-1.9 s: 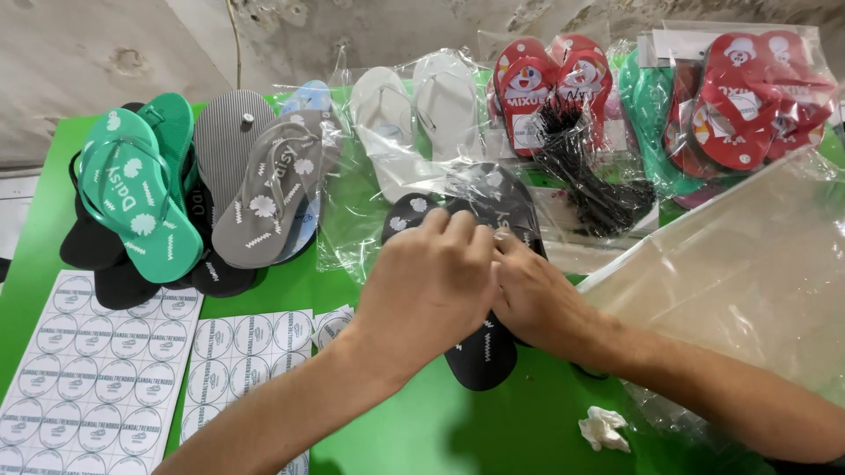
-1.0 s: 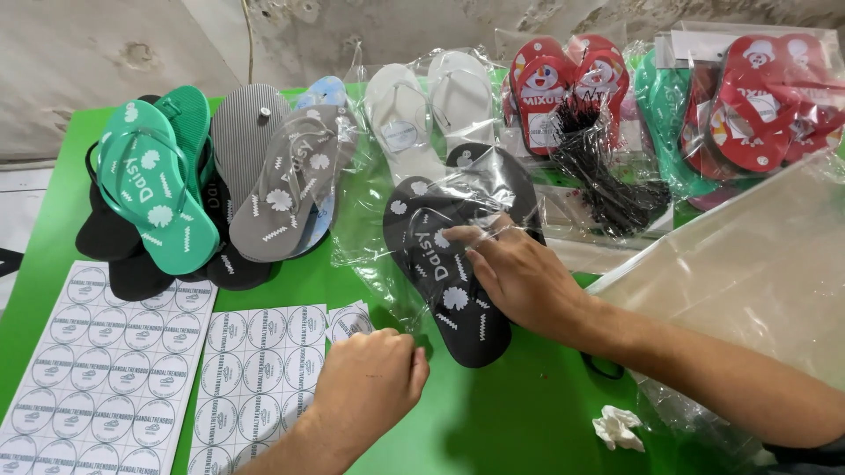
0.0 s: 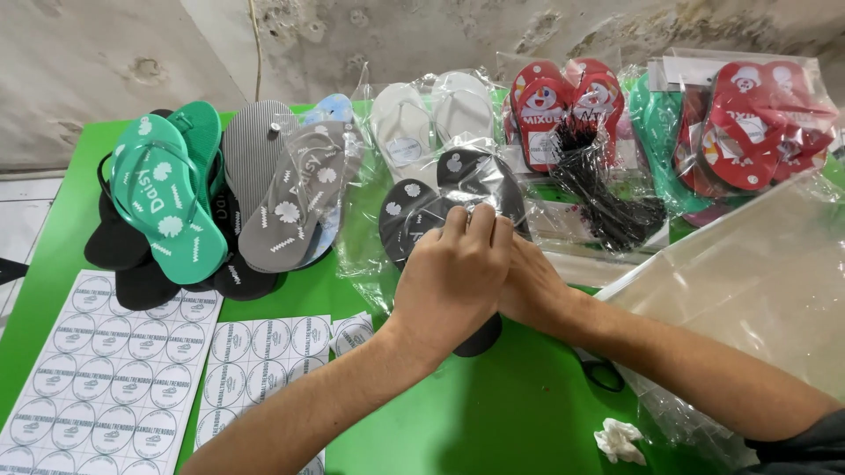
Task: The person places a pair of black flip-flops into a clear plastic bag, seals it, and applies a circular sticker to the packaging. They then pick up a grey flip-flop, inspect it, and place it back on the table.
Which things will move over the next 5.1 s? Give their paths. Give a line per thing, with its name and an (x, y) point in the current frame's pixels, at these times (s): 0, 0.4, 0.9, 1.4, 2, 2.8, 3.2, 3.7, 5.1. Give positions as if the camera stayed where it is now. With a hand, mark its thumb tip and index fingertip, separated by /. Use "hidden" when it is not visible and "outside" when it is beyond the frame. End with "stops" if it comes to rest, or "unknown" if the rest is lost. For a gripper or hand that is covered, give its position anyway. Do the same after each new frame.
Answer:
pair of black Daisy flip-flops: (454, 237) (451, 238) (445, 235) (448, 235) (447, 231) (446, 231) (448, 232) (454, 233) (466, 255)
clear plastic bag: (430, 211) (431, 211) (436, 230) (441, 243) (444, 245) (447, 254) (456, 261) (459, 265) (469, 287)
left hand: (478, 259)/(487, 240) (492, 251)/(495, 254) (540, 284)/(533, 303) (567, 304)/(555, 290) (591, 289)/(587, 298) (571, 294)/(573, 309) (549, 294)/(542, 289) (397, 246)/(376, 246) (378, 265)/(363, 257)
right hand: (486, 265)/(463, 245) (467, 271)/(468, 246) (458, 236)/(433, 214) (459, 237)/(436, 219) (457, 235)/(433, 219) (453, 254)/(436, 220) (464, 294)/(475, 237) (510, 356)/(488, 292) (581, 329)/(571, 252)

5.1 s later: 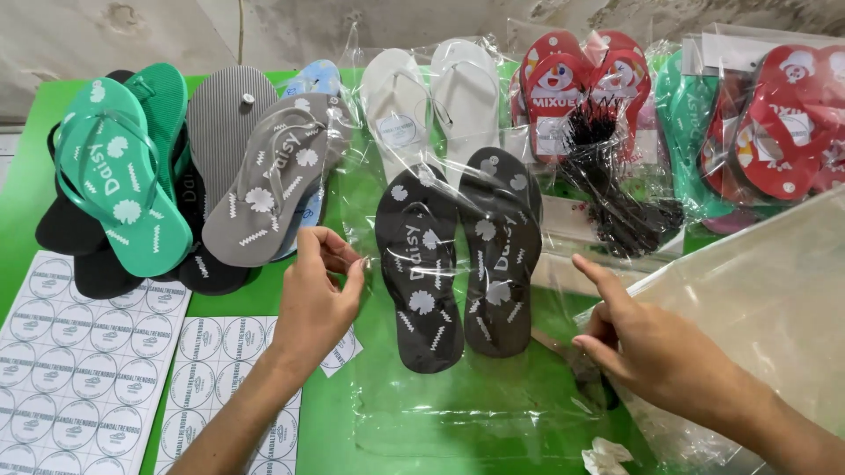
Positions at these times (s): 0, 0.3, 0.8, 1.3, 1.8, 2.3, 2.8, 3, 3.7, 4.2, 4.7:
left hand: (362, 264)/(345, 255) (430, 355)/(411, 336) (420, 371)/(392, 369) (419, 370)/(386, 375) (420, 363)/(389, 373) (417, 393)/(374, 388) (387, 446)/(356, 421) outside/(363, 433) (361, 446)/(357, 444) (354, 433)/(360, 416) (358, 429)/(356, 422)
right hand: (580, 345)/(577, 258) (565, 357)/(576, 255) (531, 373)/(541, 283) (529, 363)/(538, 284) (530, 361)/(539, 284) (555, 343)/(547, 300) (591, 386)/(582, 369) (580, 473)/(586, 430) outside (613, 437)/(597, 411) (598, 428)/(595, 413)

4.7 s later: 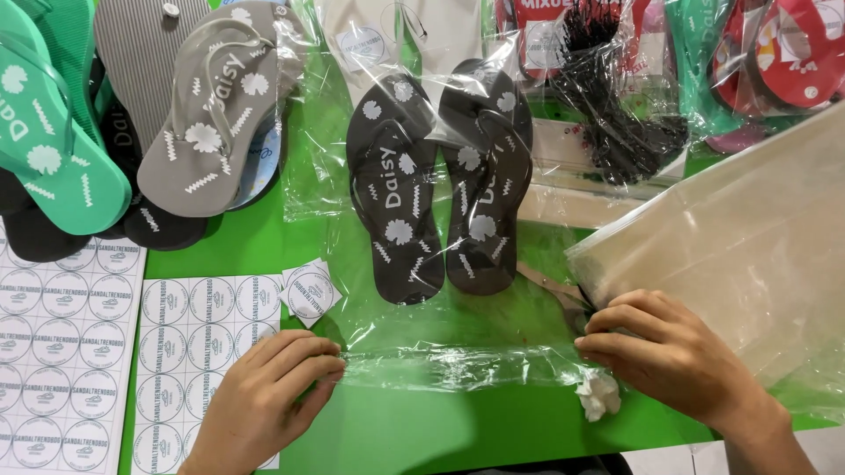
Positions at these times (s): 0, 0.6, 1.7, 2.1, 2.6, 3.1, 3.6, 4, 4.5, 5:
white sticker with round logo: (310, 293) (310, 293) (310, 293) (310, 293) (316, 296) (278, 257) (442, 306) (464, 341) (485, 384) (503, 421)
left hand: (342, 376)/(339, 369) (334, 374)/(336, 362) (299, 393)/(309, 388) (297, 311)/(268, 298) (295, 303)/(279, 314) (254, 283)/(246, 302) (417, 314)/(400, 324) (445, 335)/(420, 340) (458, 378)/(438, 366) (411, 377)/(391, 354)
right hand: (587, 359)/(584, 344) (584, 357)/(584, 348) (584, 380)/(584, 365) (594, 416)/(577, 342) (585, 402)/(571, 344) (573, 420)/(550, 372) (540, 414)/(524, 372) (501, 356)/(472, 303) (491, 376)/(497, 378) (510, 399)/(518, 403)

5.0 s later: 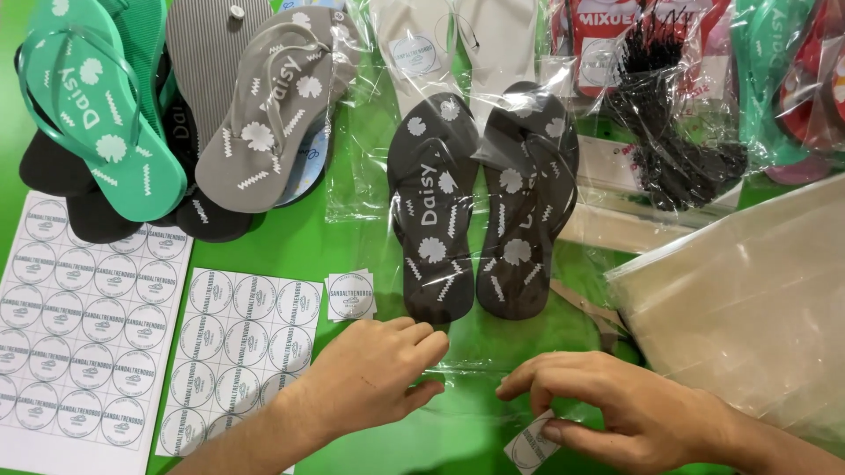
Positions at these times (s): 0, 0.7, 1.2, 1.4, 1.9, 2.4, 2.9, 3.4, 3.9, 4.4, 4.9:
clear plastic bag: (481, 227) (480, 229) (474, 237) (470, 239) (468, 241) (469, 237) stops
white sticker with round logo: (532, 443) (529, 400) (469, 404) (456, 359) (440, 301) (446, 278) (435, 281) (433, 280) (430, 278) stops
left hand: (438, 387)/(420, 362) (441, 361)/(418, 369) (444, 372)/(418, 382) (438, 379)/(411, 393) (433, 389)/(416, 396) (435, 391)/(420, 395) stops
right hand: (545, 423)/(553, 427) (550, 402)/(555, 409) (519, 445)/(464, 390) (507, 434)/(468, 359) (475, 391)/(447, 316) (469, 382)/(450, 292) (463, 391)/(430, 323) (447, 392)/(428, 312) (448, 385)/(424, 305) (444, 383)/(426, 300) (489, 426)/(500, 424)

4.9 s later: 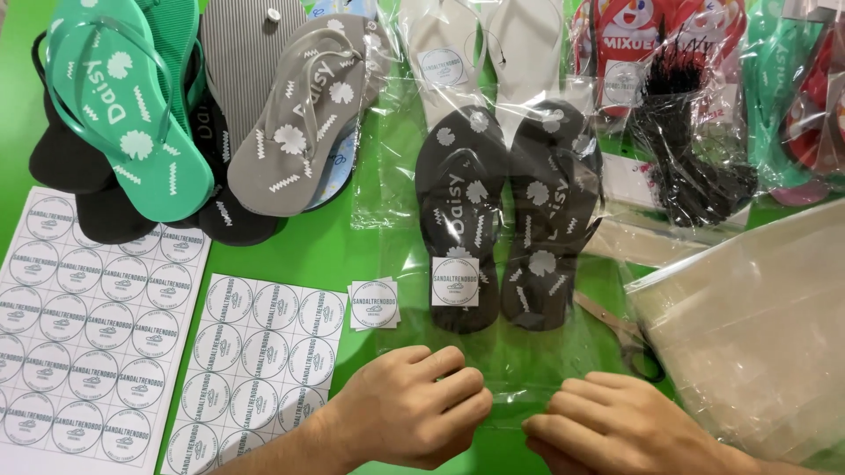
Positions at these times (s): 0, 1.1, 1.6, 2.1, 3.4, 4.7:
left hand: (477, 399)/(465, 406) (473, 448)/(435, 394) (382, 435)/(380, 396) (341, 438)/(363, 390) (376, 381)/(370, 382) (379, 361)/(355, 379)
right hand: (530, 437)/(540, 435) (626, 472)/(613, 406) (630, 415)/(634, 402) (623, 405)/(628, 396) (627, 393)/(643, 394) (626, 369)/(655, 379)

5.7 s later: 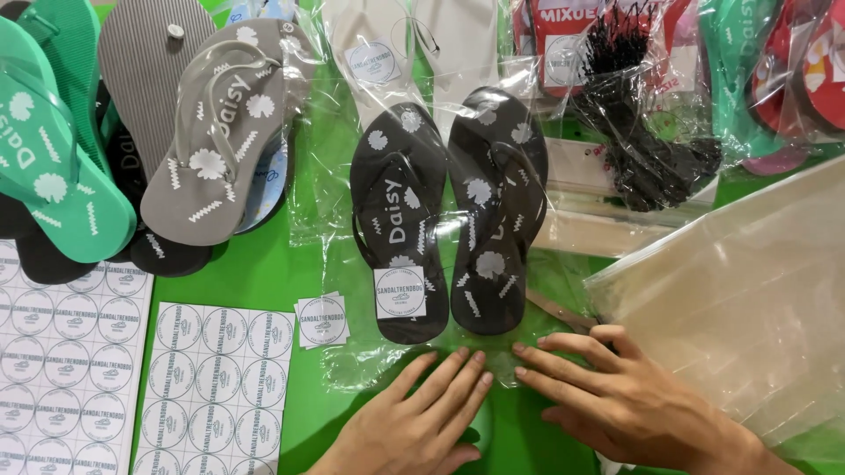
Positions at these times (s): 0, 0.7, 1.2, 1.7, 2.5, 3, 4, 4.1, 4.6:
pair of black Daisy flip-flops: (449, 214) (449, 214) (449, 214) (449, 214) (449, 214) (444, 222) (438, 212) (436, 202) (403, 54)
clear plastic bag: (452, 232) (453, 229) (448, 226) (448, 226) (452, 237) (450, 238) (444, 220) (443, 213) (406, 62)
white sticker with round logo: (400, 292) (400, 292) (400, 292) (400, 292) (400, 292) (398, 295) (392, 288) (391, 281) (385, 177)
left hand: (486, 454)/(489, 378) (439, 408)/(411, 376) (424, 407)/(402, 387) (413, 405)/(394, 395) (322, 239)/(308, 215) (327, 219)/(334, 207) (308, 213)/(320, 195) (307, 206)/(319, 185) (276, 61)/(286, 18)
right hand: (545, 419)/(518, 371) (592, 418)/(572, 401) unknown

